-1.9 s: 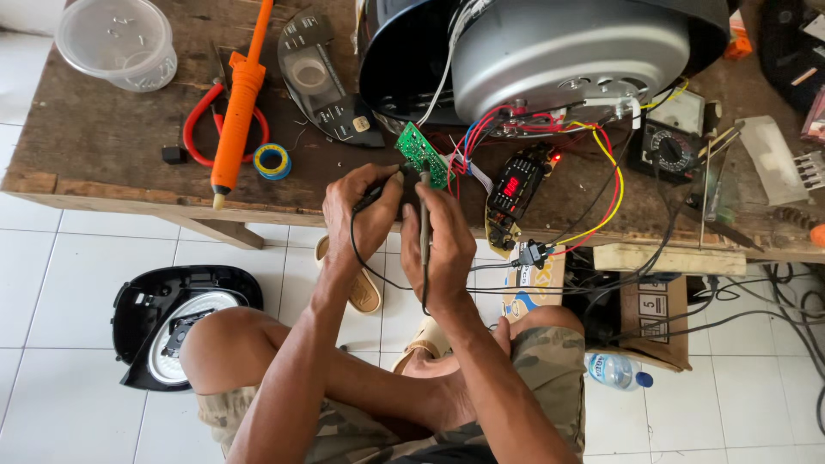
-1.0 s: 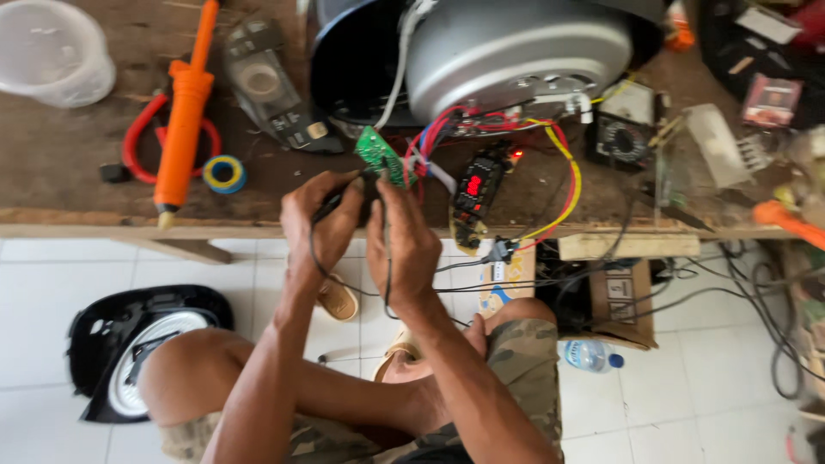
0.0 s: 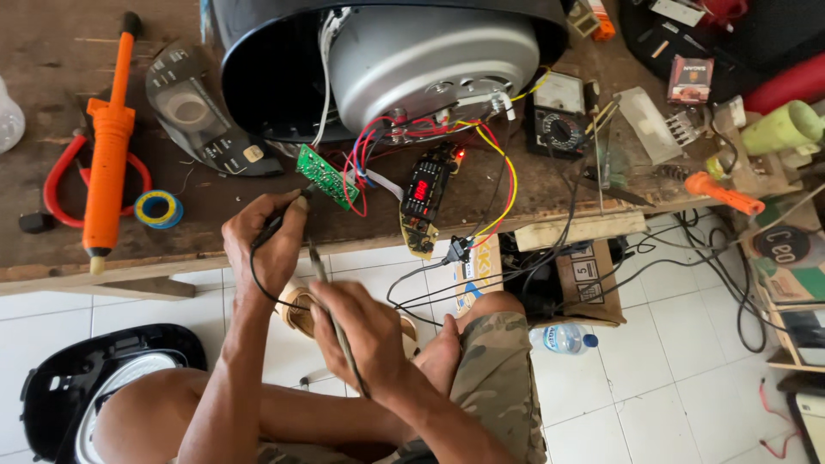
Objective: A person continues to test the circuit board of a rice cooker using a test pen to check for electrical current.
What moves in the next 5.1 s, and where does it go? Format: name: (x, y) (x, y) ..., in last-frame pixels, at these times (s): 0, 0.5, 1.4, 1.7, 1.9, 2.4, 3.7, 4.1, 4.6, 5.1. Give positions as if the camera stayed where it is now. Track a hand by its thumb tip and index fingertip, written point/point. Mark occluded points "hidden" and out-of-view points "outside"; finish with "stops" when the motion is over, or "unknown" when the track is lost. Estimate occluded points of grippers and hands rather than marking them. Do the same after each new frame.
right hand: (319, 308)/(314, 283) (538, 417)/(521, 374) (625, 190)/(622, 169) (627, 183)/(624, 172) (630, 184)/(627, 178) (617, 166)/(624, 159) unknown

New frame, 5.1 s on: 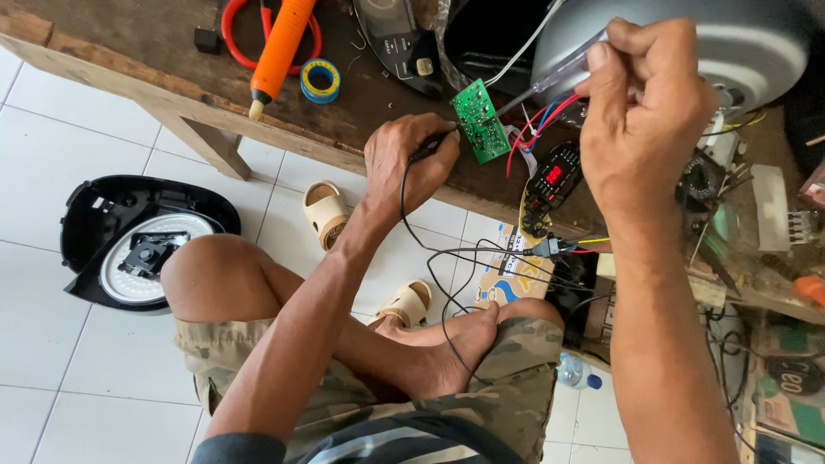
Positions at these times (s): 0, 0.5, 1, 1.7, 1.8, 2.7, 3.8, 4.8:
clear-handled test pen: (562, 73) (562, 71) (555, 78) (545, 74) (536, 74) (544, 63) (545, 62) (551, 90)
right hand: (603, 43)/(615, 48) (579, 56)/(619, 42) (573, 60)/(612, 53) (562, 59)/(600, 59) (554, 59)/(588, 58) (572, 42)/(588, 51) (584, 37)/(598, 40) (565, 81)/(602, 70)

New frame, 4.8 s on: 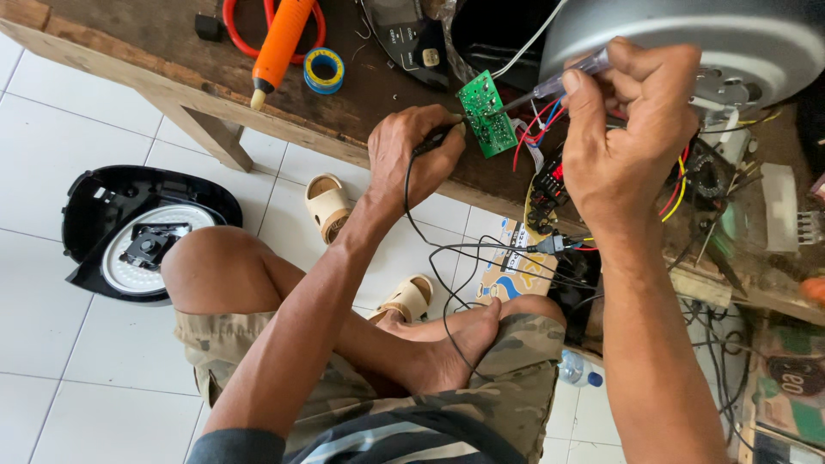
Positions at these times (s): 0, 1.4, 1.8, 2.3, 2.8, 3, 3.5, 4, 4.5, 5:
clear-handled test pen: (562, 81) (561, 79) (560, 79) (555, 78) (556, 76) (558, 72) (560, 69) (546, 80) (539, 80) (539, 73)
right hand: (577, 72)/(615, 61) (575, 65)/(629, 50) (572, 68)/(623, 52) (568, 70)/(613, 55) (575, 62)/(618, 56) (588, 55)/(619, 56) (595, 48)/(624, 52) (564, 67)/(607, 55) (554, 70)/(583, 61) (571, 45)/(587, 54)

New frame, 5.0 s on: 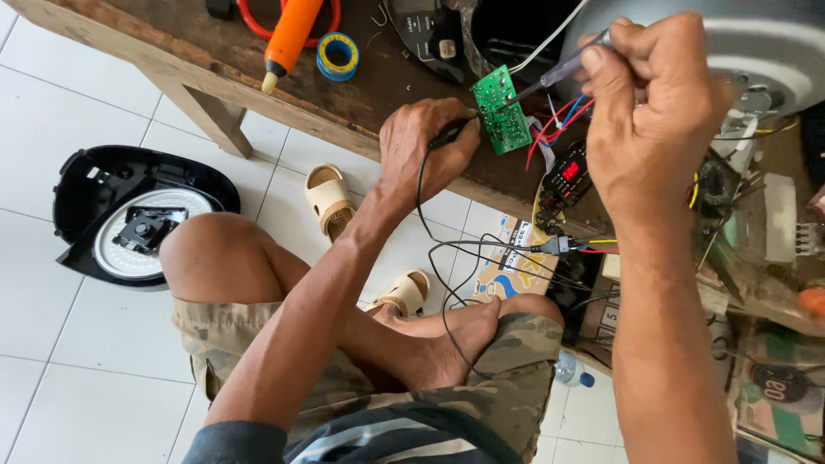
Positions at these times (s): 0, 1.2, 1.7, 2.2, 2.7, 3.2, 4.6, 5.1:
clear-handled test pen: (565, 70) (568, 70) (568, 71) (567, 72) (565, 72) (566, 71) (534, 76) (534, 77)
right hand: (600, 42)/(617, 52) (603, 39)/(627, 53) (604, 40)/(625, 53) (604, 40)/(626, 54) (602, 42)/(623, 53) (600, 42)/(622, 56) (546, 51)/(568, 55) (548, 48)/(571, 57)

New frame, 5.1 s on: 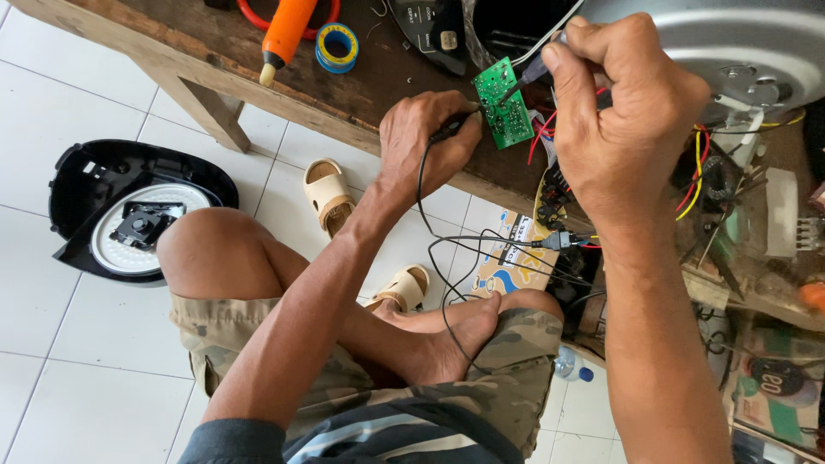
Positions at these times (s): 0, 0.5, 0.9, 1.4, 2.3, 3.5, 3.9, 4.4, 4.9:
clear-handled test pen: (539, 68) (540, 69) (540, 69) (541, 69) (547, 65) (552, 62) (561, 66) (579, 69) (575, 69)
right hand: (553, 38)/(577, 48) (555, 39)/(579, 46) (555, 40)/(578, 45) (559, 39)/(581, 47) (561, 40)/(590, 47) (579, 36)/(601, 45) (588, 45)/(624, 51) (611, 50)/(649, 58) (607, 50)/(639, 56)

